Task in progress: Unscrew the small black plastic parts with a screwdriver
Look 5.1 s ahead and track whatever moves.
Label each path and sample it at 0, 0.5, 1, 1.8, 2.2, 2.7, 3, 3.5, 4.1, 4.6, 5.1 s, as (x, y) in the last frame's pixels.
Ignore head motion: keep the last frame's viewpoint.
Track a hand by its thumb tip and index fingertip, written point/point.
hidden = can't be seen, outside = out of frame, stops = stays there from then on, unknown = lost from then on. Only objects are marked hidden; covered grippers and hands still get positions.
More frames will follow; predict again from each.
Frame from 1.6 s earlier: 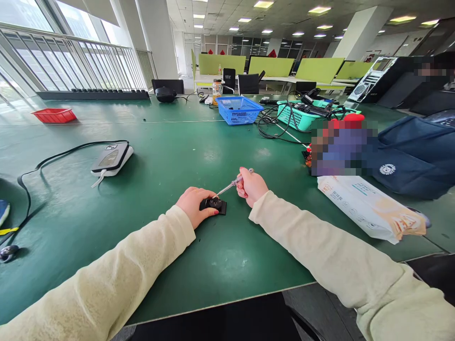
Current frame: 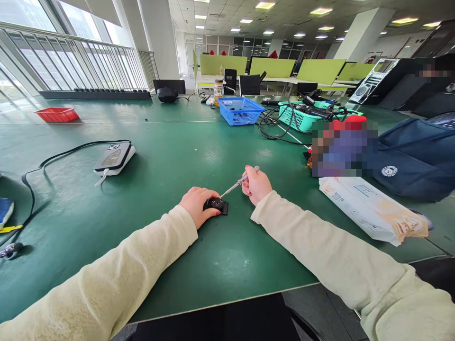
right hand: (243, 165)/(249, 176) (243, 167)/(248, 176) (240, 168)/(244, 177) (246, 161)/(251, 175) (246, 167)/(249, 177) (239, 168)/(243, 179) (248, 159)/(252, 176) (249, 158)/(251, 176) (242, 164)/(246, 176) (242, 165)/(247, 177) (249, 159)/(254, 175)

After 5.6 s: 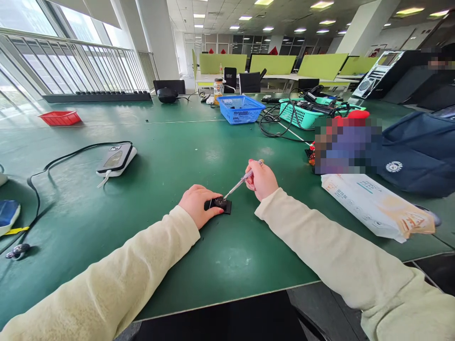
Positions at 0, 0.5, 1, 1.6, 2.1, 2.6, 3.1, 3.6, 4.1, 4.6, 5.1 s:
slim clear-handled screwdriver: (244, 179) (239, 183) (237, 188) (230, 184) (238, 176) (229, 182) (234, 176) (236, 177) (232, 178) (238, 175) (231, 187)
black plastic housing: (219, 205) (219, 205) (212, 198) (212, 196) (213, 197) (211, 197) (214, 196) stops
left hand: (221, 209)/(222, 198) (222, 208)/(225, 196) (215, 201)/(216, 189) (211, 202)/(216, 187) (210, 200)/(215, 186) (209, 200)/(216, 186) (209, 200)/(214, 183) (207, 201)/(213, 182) (208, 201)/(213, 181) (209, 201)/(212, 181) (211, 203)/(214, 182)
right hand: (246, 161)/(251, 175) (240, 162)/(246, 176) (234, 163)/(242, 179) (220, 186)/(228, 186) (235, 172)/(241, 155) (230, 180)/(224, 165) (236, 171)/(232, 159) (239, 171)/(235, 159) (235, 174)/(231, 164) (242, 172)/(241, 163) (237, 184)/(231, 177)

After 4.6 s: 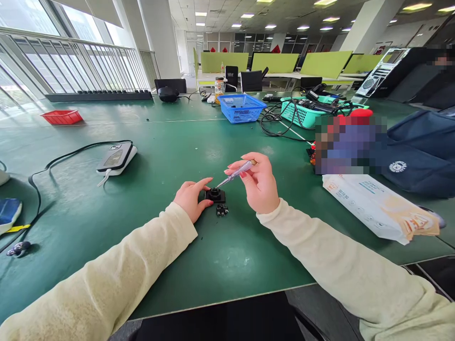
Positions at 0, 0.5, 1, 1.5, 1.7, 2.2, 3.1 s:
slim clear-handled screwdriver: (236, 173) (229, 186) (220, 192) (233, 180) (227, 181) (237, 172) (245, 179)
left hand: (208, 200)/(211, 180) (210, 202)/(213, 180) (210, 202)/(213, 184) (211, 201)/(214, 181) (210, 199)/(215, 181) (204, 190)/(210, 176) (225, 212)/(226, 201)
right hand: (241, 171)/(240, 162) (235, 183)/(228, 176) (226, 189)/(215, 187) (233, 179)/(231, 171) (224, 181)/(226, 178) (240, 166)/(243, 161) (243, 160)/(246, 163)

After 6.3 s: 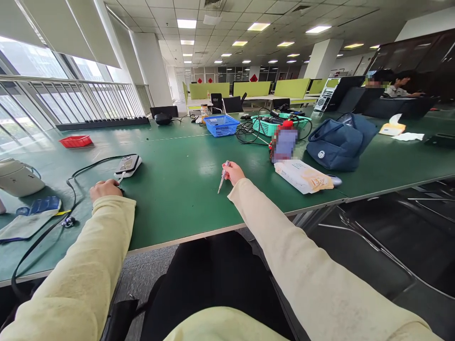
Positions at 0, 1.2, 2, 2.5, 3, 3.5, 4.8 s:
black plastic housing: (121, 192) (122, 194) (119, 192) (117, 192) (117, 192) (116, 192) (200, 193)
right hand: (219, 166)/(223, 167) (220, 166)/(223, 167) (220, 166)/(223, 167) (220, 165)/(224, 167) (219, 165)/(222, 167) (219, 167)/(221, 169) (210, 163)/(218, 167)

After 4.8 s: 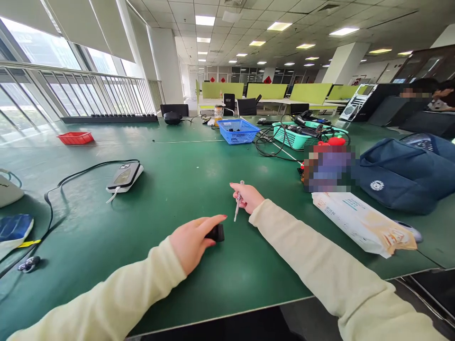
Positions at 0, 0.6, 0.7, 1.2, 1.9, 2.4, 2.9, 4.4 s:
left hand: (210, 239)/(226, 219) (218, 231)/(223, 208) (218, 230)/(221, 211) (218, 229)/(220, 219) (217, 229)/(221, 219) (218, 229)/(221, 219) (217, 229)/(221, 219) (215, 228)/(223, 210)
right hand: (227, 181)/(238, 188) (243, 173)/(239, 197) (243, 175)/(240, 198) (240, 180)/(240, 203) (240, 180)/(241, 204) (234, 174)/(240, 196) stops

